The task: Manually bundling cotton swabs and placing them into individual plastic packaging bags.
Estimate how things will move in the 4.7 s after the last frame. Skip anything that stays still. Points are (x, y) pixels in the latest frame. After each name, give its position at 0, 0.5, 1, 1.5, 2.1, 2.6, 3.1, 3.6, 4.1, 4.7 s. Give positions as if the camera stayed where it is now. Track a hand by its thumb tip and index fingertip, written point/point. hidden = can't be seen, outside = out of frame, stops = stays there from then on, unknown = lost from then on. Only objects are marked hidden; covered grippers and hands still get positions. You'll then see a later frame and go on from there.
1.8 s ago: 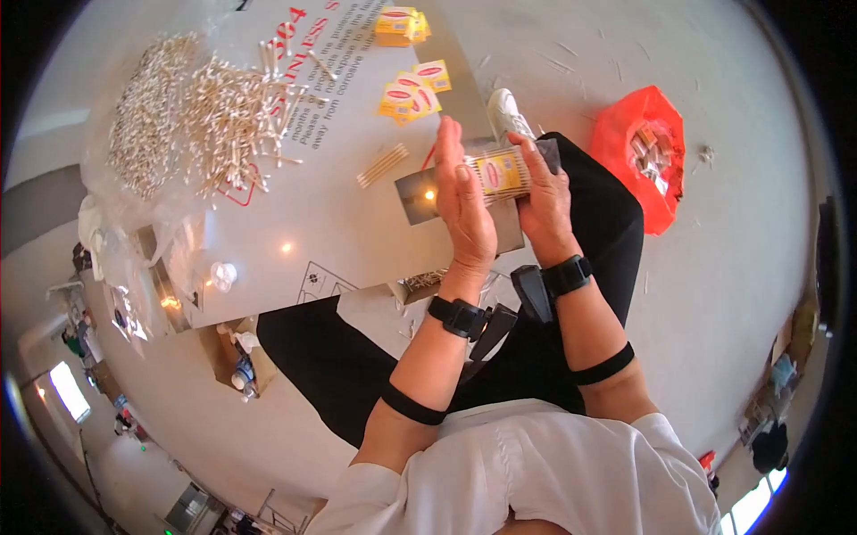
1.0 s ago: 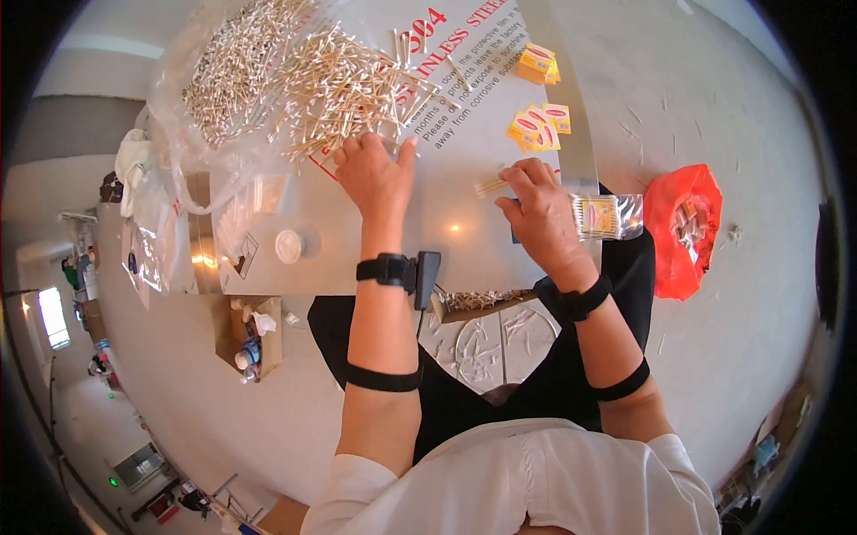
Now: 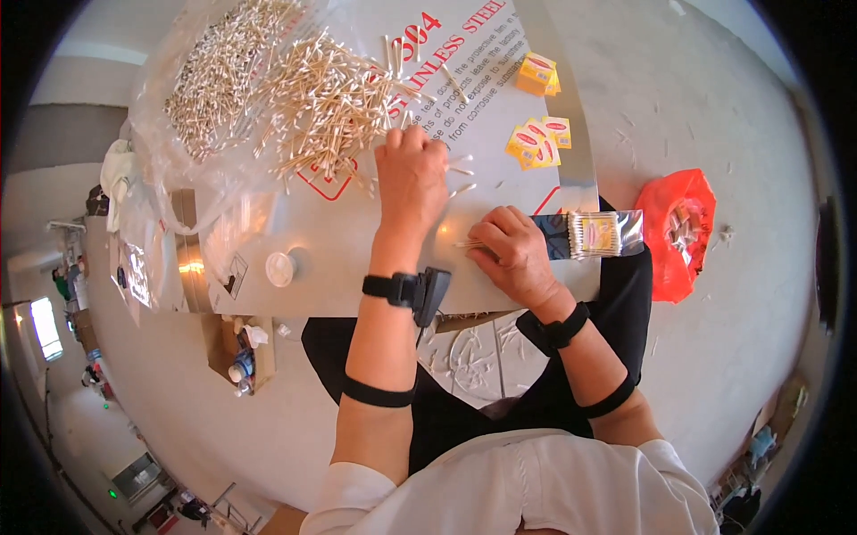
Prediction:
larger bundle of cotton swabs: (458, 174) (449, 192) stops
left hand: (440, 171)/(440, 157) (398, 142)/(391, 140) (411, 178)/(410, 173) (390, 143)/(375, 142) (434, 133)/(412, 138) (414, 136)/(410, 136) (384, 205)/(379, 191) (411, 179)/(410, 159) (363, 174)/(369, 161) (412, 163)/(404, 160)

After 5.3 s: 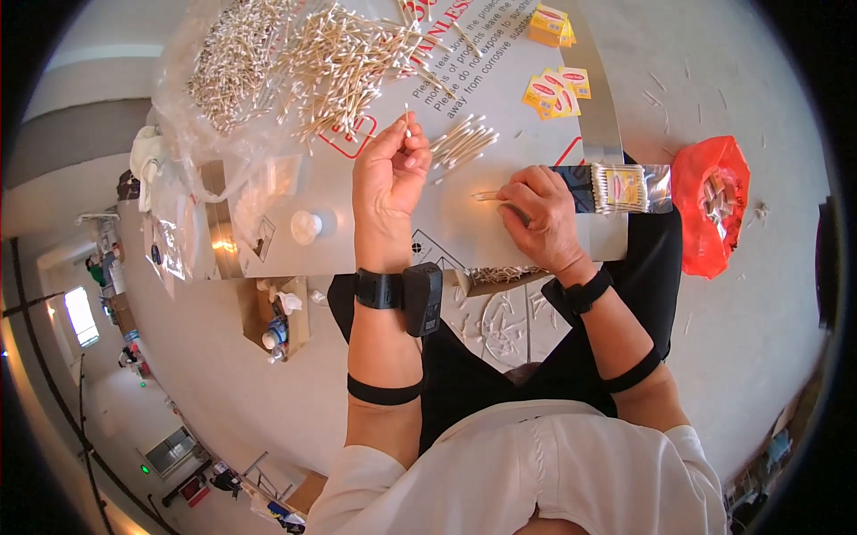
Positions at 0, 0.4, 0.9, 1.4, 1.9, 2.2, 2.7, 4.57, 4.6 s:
larger bundle of cotton swabs: (462, 143) (462, 143) (467, 147) (461, 146) (465, 144) (464, 143) (462, 144) (494, 171) (496, 171)
left hand: (398, 121)/(409, 116) (397, 124)/(397, 114) (445, 131)/(448, 124) (411, 174)/(407, 165) (424, 166)/(424, 153) (432, 170)/(431, 168) (412, 157)/(413, 155) (503, 186)/(467, 128) (505, 184)/(468, 125)
right hand: (512, 210)/(509, 198) (515, 209)/(513, 199) (512, 211)/(511, 202) (511, 210)/(510, 201) (511, 208)/(511, 201) (510, 208)/(510, 201) (510, 207)/(510, 199) (549, 182)/(549, 175) (548, 181)/(548, 175)

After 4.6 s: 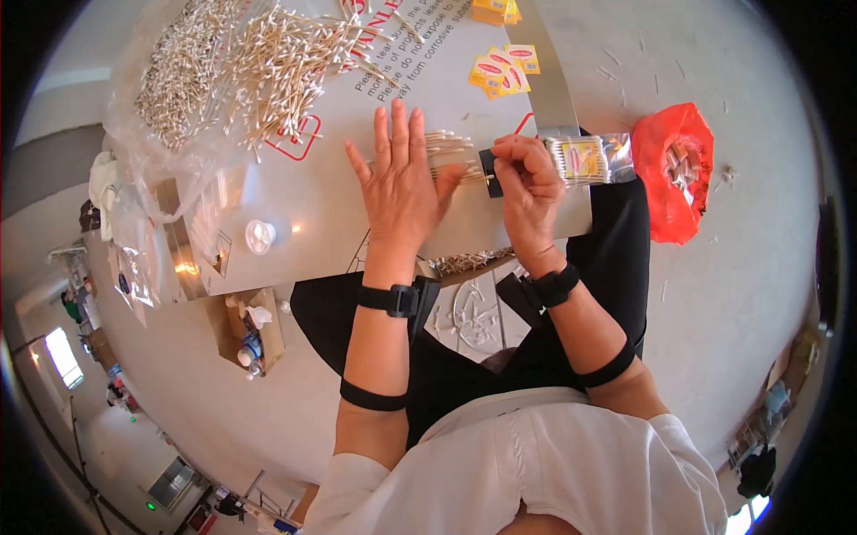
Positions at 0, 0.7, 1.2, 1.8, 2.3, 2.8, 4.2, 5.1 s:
left hand: (457, 169)/(413, 113) (462, 173)/(403, 129) (385, 142)/(377, 108) (390, 126)/(393, 91) (381, 159)/(377, 121) (440, 175)/(406, 134) (398, 161)/(376, 126) (435, 201)/(399, 163)
right hand: (502, 161)/(501, 155) (511, 147)/(497, 125) (492, 125)/(474, 103) (493, 104)/(473, 87) (503, 119)/(479, 101) (526, 123)/(495, 106) (505, 141)/(487, 114) (535, 140)/(507, 115)

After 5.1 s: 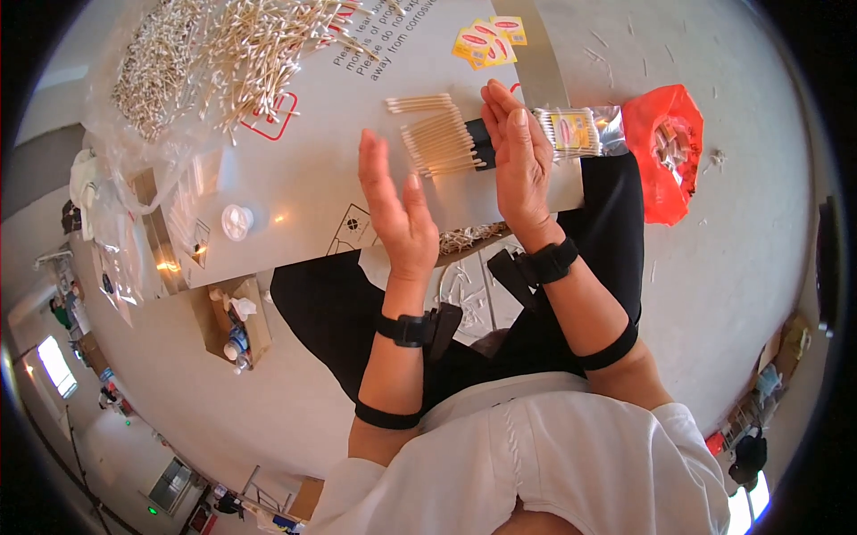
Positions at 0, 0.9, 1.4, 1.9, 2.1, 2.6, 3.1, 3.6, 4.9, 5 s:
left hand: (419, 174)/(380, 136) (392, 131)/(369, 103) (417, 199)/(401, 172) (446, 201)/(403, 165) (429, 201)/(395, 165) (418, 200)/(407, 173) (247, 146)/(192, 134) (217, 128)/(187, 109) (237, 144)/(234, 143) (214, 138)/(210, 118)
right hand: (524, 110)/(494, 86) (481, 103)/(464, 77) (529, 163)/(512, 160) (494, 197)/(492, 188) (477, 202)/(469, 193) (557, 238)/(552, 239) (574, 216)/(569, 216) (547, 208)/(538, 213) (528, 178)/(525, 185) (532, 181)/(528, 190)

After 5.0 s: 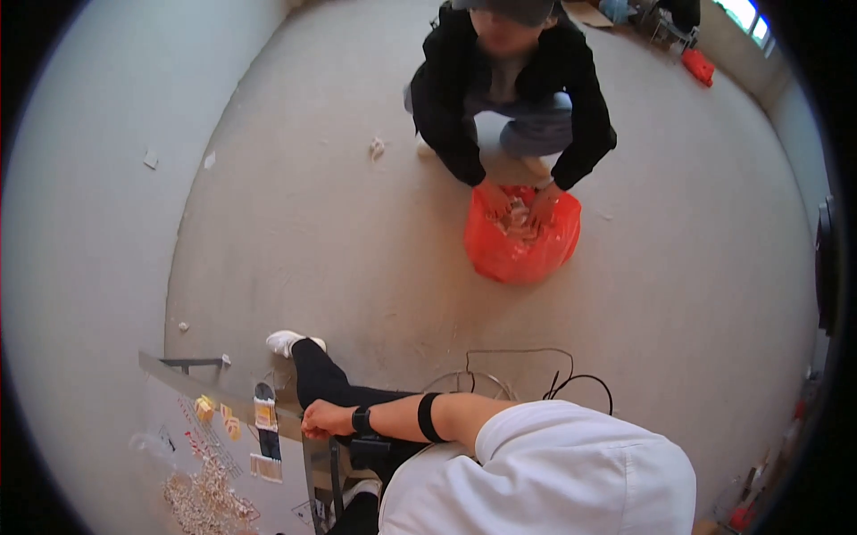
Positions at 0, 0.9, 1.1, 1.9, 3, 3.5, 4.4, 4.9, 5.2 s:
left hand: outside/(252, 531) (313, 487)/(316, 490) (267, 497)/(244, 493) (337, 516)/(319, 521) outside outside/(229, 512) unknown
right hand: (300, 428)/(303, 432) (324, 460)/(325, 450) (321, 433)/(326, 432) (318, 429)/(327, 429) (316, 433)/(326, 433) (309, 424)/(320, 424) (318, 462)/(326, 457) (317, 508)/(314, 502) (324, 497)/(317, 492)

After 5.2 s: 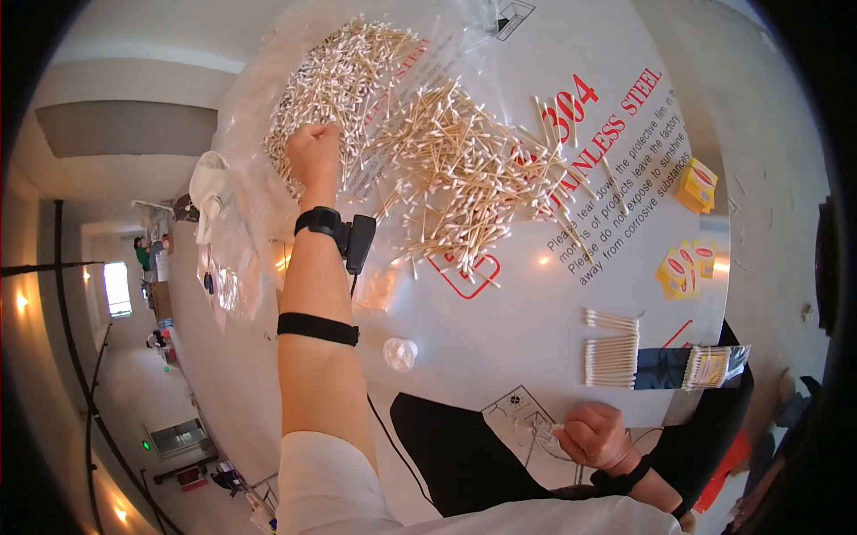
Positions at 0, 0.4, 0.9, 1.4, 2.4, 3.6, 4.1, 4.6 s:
left hand: (334, 126)/(329, 131) (357, 128)/(352, 138) (327, 122)/(317, 128) (329, 121)/(312, 116) (311, 148)/(309, 144) (352, 133)/(359, 122) (348, 136)/(356, 119) (354, 139)/(363, 124)
right hand: (561, 433)/(572, 433) (560, 430)/(573, 433) (560, 427)/(573, 431) (560, 430)/(571, 433) (553, 425)/(563, 427) (537, 402)/(545, 401) stops

